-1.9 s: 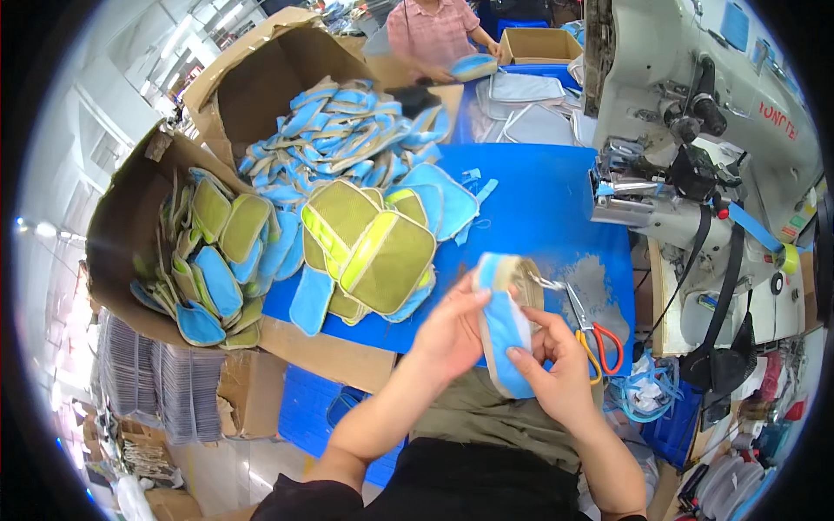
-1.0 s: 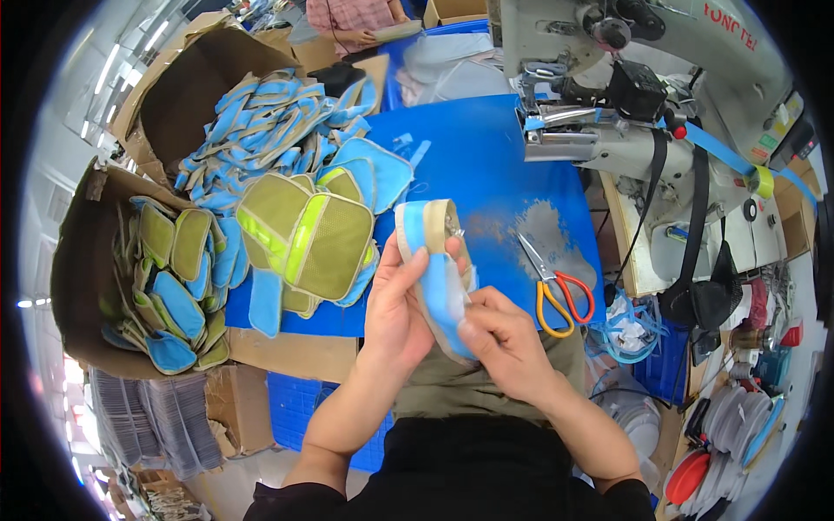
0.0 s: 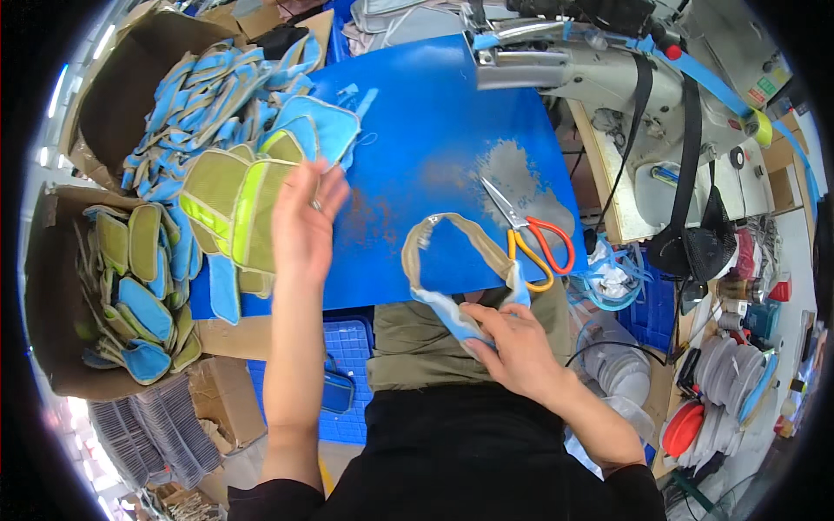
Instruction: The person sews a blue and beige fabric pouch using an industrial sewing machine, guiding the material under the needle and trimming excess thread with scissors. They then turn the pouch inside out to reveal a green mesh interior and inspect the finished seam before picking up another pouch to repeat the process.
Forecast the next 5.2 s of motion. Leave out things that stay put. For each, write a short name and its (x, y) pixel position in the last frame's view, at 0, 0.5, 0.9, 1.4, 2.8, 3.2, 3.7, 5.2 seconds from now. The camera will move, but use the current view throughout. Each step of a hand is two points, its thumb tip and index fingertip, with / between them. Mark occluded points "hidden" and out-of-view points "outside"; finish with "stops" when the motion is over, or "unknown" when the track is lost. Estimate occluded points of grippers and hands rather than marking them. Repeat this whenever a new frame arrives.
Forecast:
blue and beige zippered fabric loop: (459, 284) (431, 277) (419, 265) (419, 256) (408, 283) (412, 274) (425, 272) (434, 280)
green mesh panel with neon stripe: (265, 215) (265, 215) (265, 215) (265, 215) (265, 215) (265, 215) (279, 212) (418, 201)
left hand: (298, 175)/(314, 161) (353, 199)/(390, 198) (318, 190)/(342, 181) (409, 252)/(435, 230) (368, 262)/(387, 238) (393, 246)/(417, 234) (257, 224)/(246, 199) (435, 239)/(467, 236)
right hand: (474, 347)/(467, 310) (451, 369)/(442, 339) (496, 352)/(498, 313) (439, 319)/(449, 246) (447, 305)/(456, 302) (463, 284)/(468, 280) (473, 332)/(458, 322) (459, 273)/(462, 262)

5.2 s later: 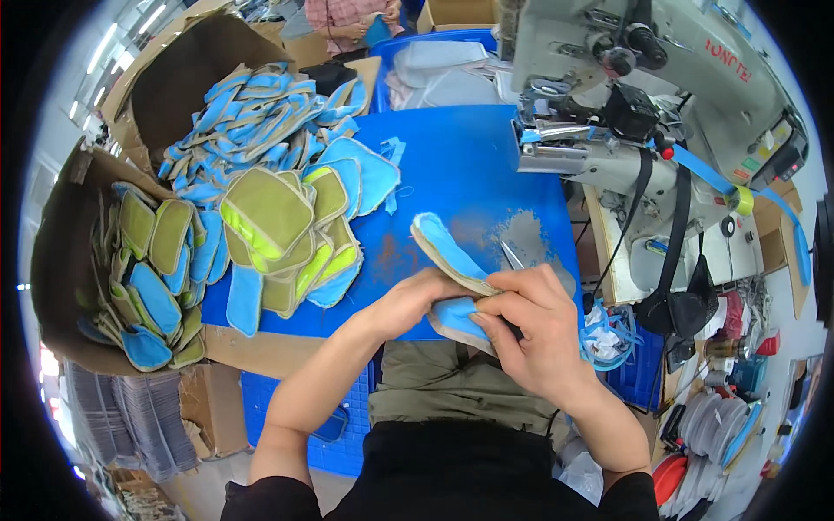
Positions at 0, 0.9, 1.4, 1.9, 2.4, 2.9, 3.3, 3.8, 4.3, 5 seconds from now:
blue and beige zippered fabric loop: (461, 320) (457, 342) (452, 366) (445, 419) (459, 349) (483, 251) (486, 204) (488, 204) (493, 194) (498, 177)
green mesh panel with neon stripe: (453, 255) (465, 302) (460, 329) (451, 377) (461, 374) (529, 307) (526, 269) (525, 265) (506, 249) (516, 229)
left hand: (465, 288)/(489, 289) (442, 312)/(432, 305) (433, 344)/(412, 350) (423, 396)/(392, 411) (438, 298)/(403, 294) (478, 191)/(462, 171) (489, 140)/(494, 125) (479, 128)/(488, 117) (472, 111)/(484, 96) (491, 140)/(472, 147)
right hand: (484, 316)/(489, 307) (492, 337)/(501, 332) (494, 361)/(512, 361) (489, 411)/(518, 415) (494, 340)/(490, 325) (505, 244)/(495, 245) (518, 190)/(504, 188) (525, 177)/(511, 175) (530, 161)/(517, 163) (533, 167)/(516, 168)

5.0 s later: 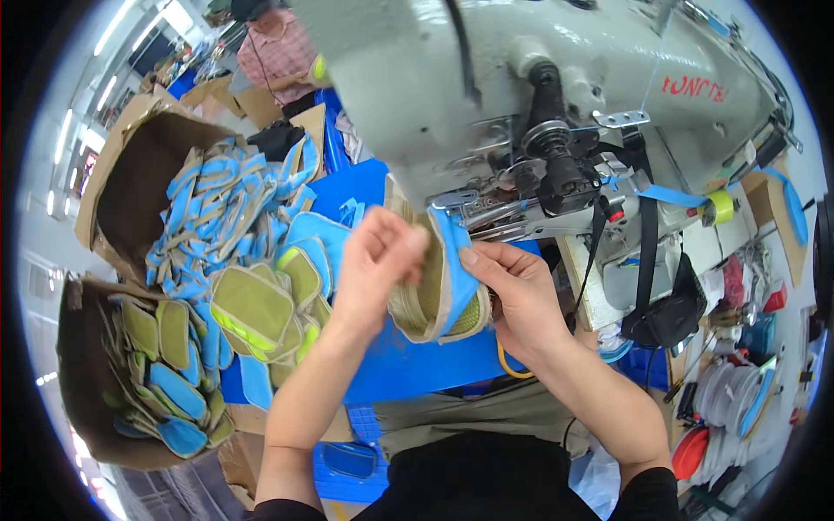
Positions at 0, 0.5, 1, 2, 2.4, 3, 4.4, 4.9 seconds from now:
blue and beige zippered fabric loop: (437, 271) (442, 262) (450, 308) (448, 323) (447, 319) (445, 267) (425, 266) (444, 264)
green mesh panel with neon stripe: (469, 306) (482, 295) (418, 283) (476, 289) (469, 281) (474, 275) (454, 250) (452, 253)
left hand: (421, 235)/(406, 242) (472, 264)/(466, 240) (444, 348)/(472, 346) (455, 295)/(435, 287) (438, 287)/(426, 277) (461, 310)/(470, 290) (447, 279)/(442, 260) (449, 280)/(458, 258)
right hand: (469, 253)/(456, 250) (474, 242)/(460, 245) (494, 343)/(476, 340) (465, 413)/(467, 422) (490, 336)/(488, 319) (465, 305)/(467, 295) (437, 266)/(453, 259) (454, 268)/(463, 257)

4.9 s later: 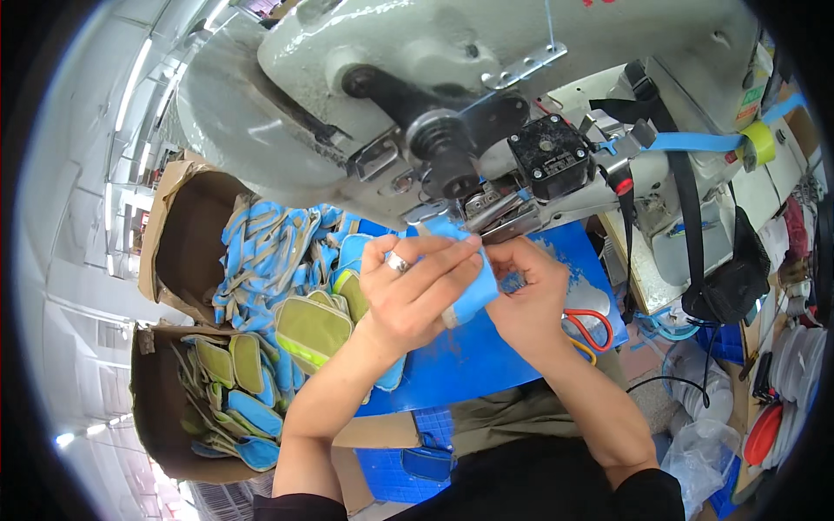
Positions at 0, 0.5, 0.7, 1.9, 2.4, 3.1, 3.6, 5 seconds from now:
blue and beige zippered fabric loop: (463, 270) (437, 284) (448, 285) (457, 299) (447, 311) (464, 299) (454, 283) (458, 271)
green mesh panel with neon stripe: (468, 257) (466, 260) (472, 263) (484, 282) (477, 293) (495, 287) (478, 259) hidden
left hand: (467, 285)/(470, 263) (450, 276)/(432, 258) (457, 280)/(448, 265) (468, 299)/(467, 265) (459, 290)/(463, 267) (475, 308)/(481, 269) (454, 276)/(457, 238) (418, 273)/(421, 251)
right hand: (479, 271)/(484, 259) (466, 272)/(477, 255) (470, 275)/(480, 263) (482, 304)/(476, 274) (473, 309)/(473, 278) (490, 304)/(486, 292) (470, 271)/(464, 254) (472, 254)/(471, 239)

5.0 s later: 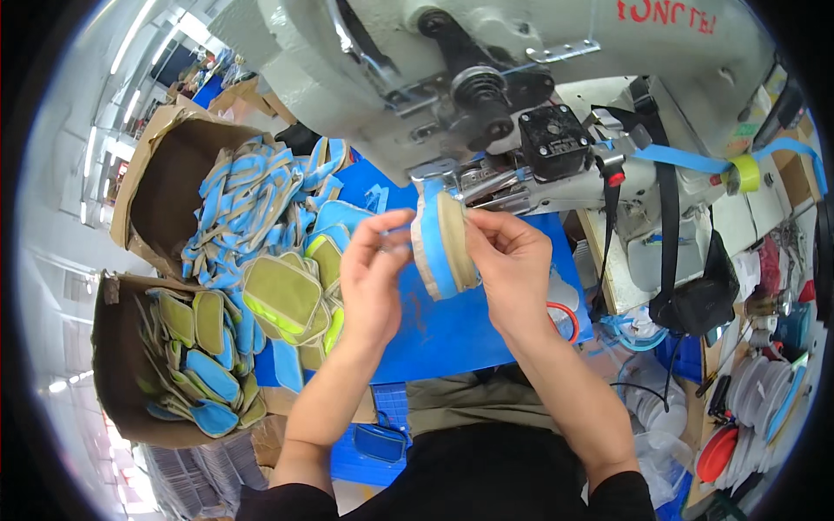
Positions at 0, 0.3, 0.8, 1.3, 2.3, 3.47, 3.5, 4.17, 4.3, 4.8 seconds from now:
blue and beige zippered fabric loop: (443, 242) (432, 237) (429, 249) (437, 246) (449, 266) (449, 271) (449, 270) (445, 256) (440, 256) (454, 245)
green mesh panel with neon stripe: hidden hidden hidden hidden hidden (494, 312) (494, 313) (484, 261) (481, 258) (497, 247)
left hand: (405, 237)/(411, 216) (431, 218)/(444, 212) (413, 205)/(436, 207) (453, 226)/(446, 205) (469, 226)/(451, 195) (464, 239)/(462, 230) (468, 237)/(463, 228) (424, 204)/(449, 202) (400, 226)/(449, 219) (448, 231)/(457, 225)
right hand: (460, 227)/(460, 213) (446, 246)/(460, 231) (446, 241)/(461, 230) (456, 242)/(468, 232) (463, 243)/(466, 227) (481, 293)/(474, 275) (485, 294)/(476, 278) (478, 272)/(471, 253) (488, 278)/(492, 254) (488, 308)/(501, 336)

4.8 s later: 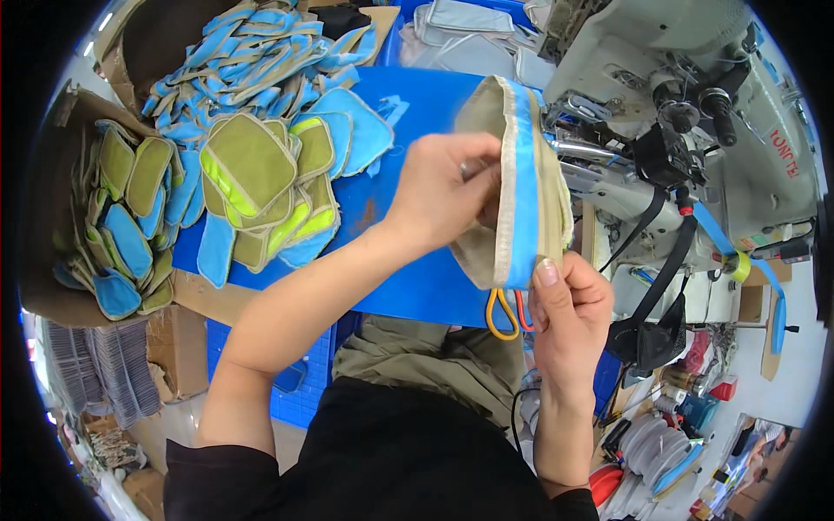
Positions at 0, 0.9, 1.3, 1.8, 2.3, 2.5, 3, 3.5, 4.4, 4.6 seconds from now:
blue and beige zippered fabric loop: (519, 185) (504, 192) (505, 191) (503, 184) (499, 168) stops
green mesh panel with neon stripe: (563, 208) (534, 211) hidden hidden hidden (529, 167) (526, 167) hidden hidden hidden
left hand: (504, 170)/(514, 169) (519, 186)/(524, 191) (529, 209)/(522, 201) (537, 191)/(529, 184) (536, 162)/(528, 152) (529, 177)/(527, 160) (518, 174)/(521, 152) (530, 166)/(529, 152) (518, 174)/(519, 145) (521, 170)/(520, 144)
right hand: (545, 263)/(537, 297) (521, 237)/(526, 223) (513, 245)/(521, 236) (510, 230)/(520, 219) (515, 193)/(524, 178) (521, 185)/(536, 170) (506, 194)/(524, 181) (509, 195)/(526, 172) (505, 201)/(515, 185) (505, 204)/(513, 186)

